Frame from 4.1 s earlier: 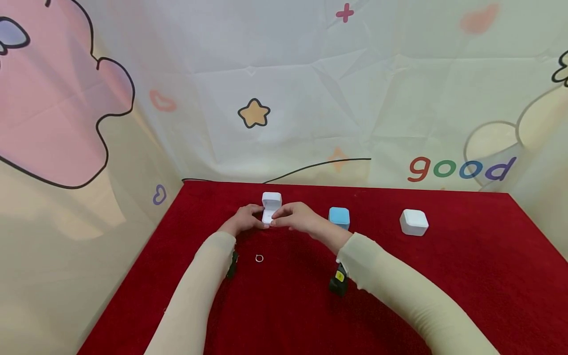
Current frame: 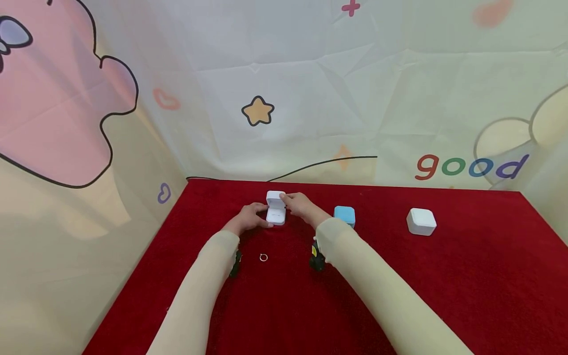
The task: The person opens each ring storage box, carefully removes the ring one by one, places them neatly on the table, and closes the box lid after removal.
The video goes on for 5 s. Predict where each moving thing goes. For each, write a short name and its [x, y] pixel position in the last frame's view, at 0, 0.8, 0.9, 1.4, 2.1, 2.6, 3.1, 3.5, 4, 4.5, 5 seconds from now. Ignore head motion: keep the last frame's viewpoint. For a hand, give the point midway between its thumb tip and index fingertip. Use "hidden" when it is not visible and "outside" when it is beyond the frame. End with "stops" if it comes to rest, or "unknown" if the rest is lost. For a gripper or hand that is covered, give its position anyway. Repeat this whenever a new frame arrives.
right hand: [285, 196] [284, 198] [284, 198] [285, 200] [284, 204] [284, 205] stops

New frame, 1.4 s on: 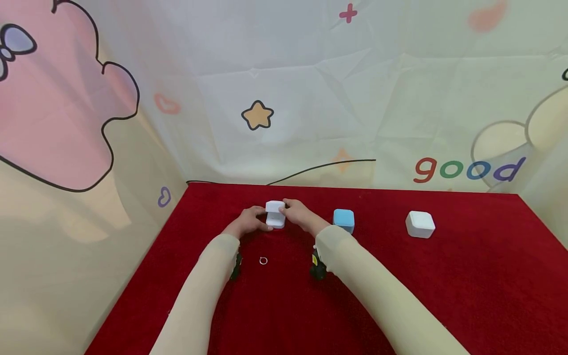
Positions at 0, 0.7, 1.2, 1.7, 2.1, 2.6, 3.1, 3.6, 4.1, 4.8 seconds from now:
right hand: [285, 203] [283, 207] [284, 208] [284, 210] [284, 210] [283, 211] [285, 211] [286, 210] [291, 210] [298, 214]

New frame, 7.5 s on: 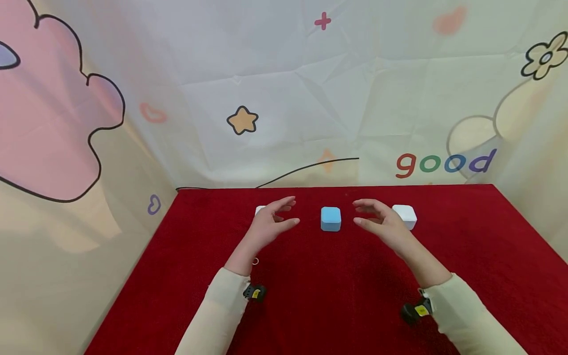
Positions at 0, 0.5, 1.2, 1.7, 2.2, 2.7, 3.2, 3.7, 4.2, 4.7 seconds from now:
left hand: [299, 206] [313, 208] [321, 209] [324, 213] [326, 215] stops
right hand: [353, 208] [351, 202] [341, 206] [336, 209] [332, 211] stops

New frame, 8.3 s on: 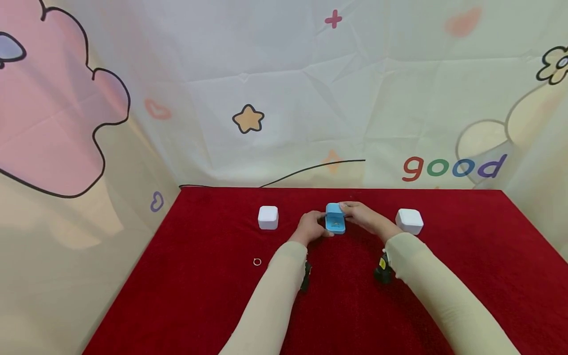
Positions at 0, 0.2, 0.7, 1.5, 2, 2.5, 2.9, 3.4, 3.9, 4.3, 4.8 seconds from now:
right hand: [338, 204] [338, 203] [337, 202] [339, 201] [343, 202] [346, 201] [350, 200] [350, 207] [345, 215] [341, 220] [339, 222]

